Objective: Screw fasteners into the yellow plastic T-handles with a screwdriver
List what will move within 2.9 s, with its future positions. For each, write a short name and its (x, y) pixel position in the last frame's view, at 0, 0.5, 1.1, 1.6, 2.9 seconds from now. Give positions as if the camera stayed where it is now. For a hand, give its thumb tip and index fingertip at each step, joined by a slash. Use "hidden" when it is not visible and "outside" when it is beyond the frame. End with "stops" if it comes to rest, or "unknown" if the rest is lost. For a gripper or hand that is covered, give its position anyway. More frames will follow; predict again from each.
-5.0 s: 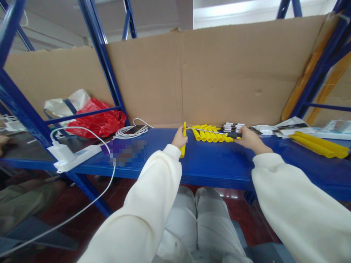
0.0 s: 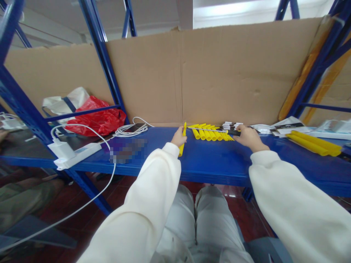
black and yellow screwdriver: (220, 131) (220, 133) (220, 135) (220, 135) (219, 142)
right hand: (234, 136)/(233, 131) (233, 138)/(233, 134) (233, 139)/(233, 135) (233, 139)/(233, 135) (228, 144)/(226, 144)

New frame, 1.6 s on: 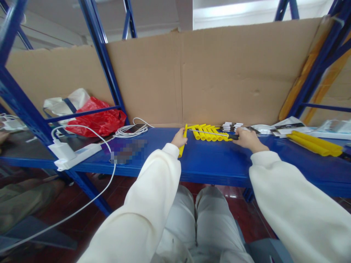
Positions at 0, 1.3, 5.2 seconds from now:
black and yellow screwdriver: (220, 135) (219, 143) (224, 143)
left hand: (185, 140)/(186, 129) (184, 139)/(184, 129) (181, 131)/(176, 125)
right hand: (233, 139)/(233, 136) (228, 144)/(226, 144) (244, 132)/(242, 135)

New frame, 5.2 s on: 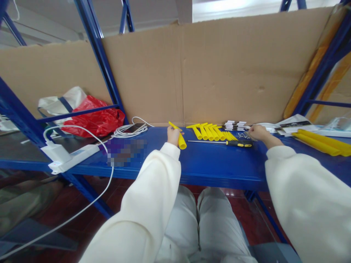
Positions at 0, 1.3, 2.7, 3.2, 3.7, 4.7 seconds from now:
yellow plastic T-handle: (179, 137) hidden (212, 132) (212, 131) (212, 131) (206, 126)
right hand: (248, 131)/(245, 134) (258, 129)/(253, 127) (218, 138)/(224, 141) (252, 128)/(251, 133) (247, 131)/(254, 132) (239, 134)/(238, 131)

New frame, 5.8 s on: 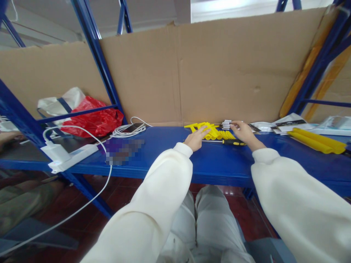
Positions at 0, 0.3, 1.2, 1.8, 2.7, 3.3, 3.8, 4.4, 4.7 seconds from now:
yellow plastic T-handle: (208, 131) (209, 133) (206, 117) (192, 129) (189, 131) stops
yellow plastic T-handle: hidden hidden hidden hidden (309, 136) (310, 133) (310, 131) (255, 102) (202, 111)
black and white label card: hidden hidden hidden hidden hidden hidden hidden (240, 90) (187, 107)
left hand: (198, 139)/(211, 130) (199, 137)/(211, 127) (199, 128)/(204, 121) (193, 133)/(194, 132) (186, 130)/(187, 127) (186, 130)/(188, 126) (186, 130)/(188, 125) (187, 126)/(185, 123) (186, 116)/(178, 110)
right hand: (229, 125)/(227, 124) (210, 134)/(207, 130) (233, 117)/(231, 116) (229, 128)/(225, 129) unknown

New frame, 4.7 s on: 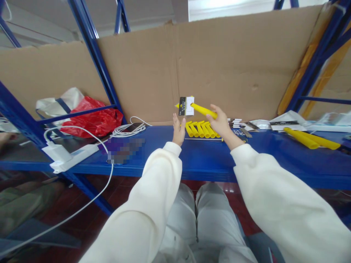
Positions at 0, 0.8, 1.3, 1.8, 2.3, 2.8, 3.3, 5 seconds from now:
yellow plastic T-handle: (201, 110) (199, 119) (194, 124) (194, 127) (192, 128) (194, 128) (197, 129) (184, 134)
black and white label card: (186, 106) (189, 114) (189, 117) (193, 120) (194, 121) (195, 122) (197, 123) (212, 125)
left hand: (185, 116)/(177, 110) (192, 115)/(189, 113) (184, 115)/(187, 115) (180, 112)/(186, 117) (179, 112)/(183, 115) (178, 117)/(184, 118) (184, 123)/(186, 121) (182, 126)/(178, 122)
right hand: (202, 113)/(206, 105) (201, 122)/(206, 114) (196, 126)/(200, 114) (199, 122)/(198, 124) (200, 121)/(204, 128) (203, 118)/(208, 128) (205, 117)/(210, 127) (215, 116)/(219, 119)

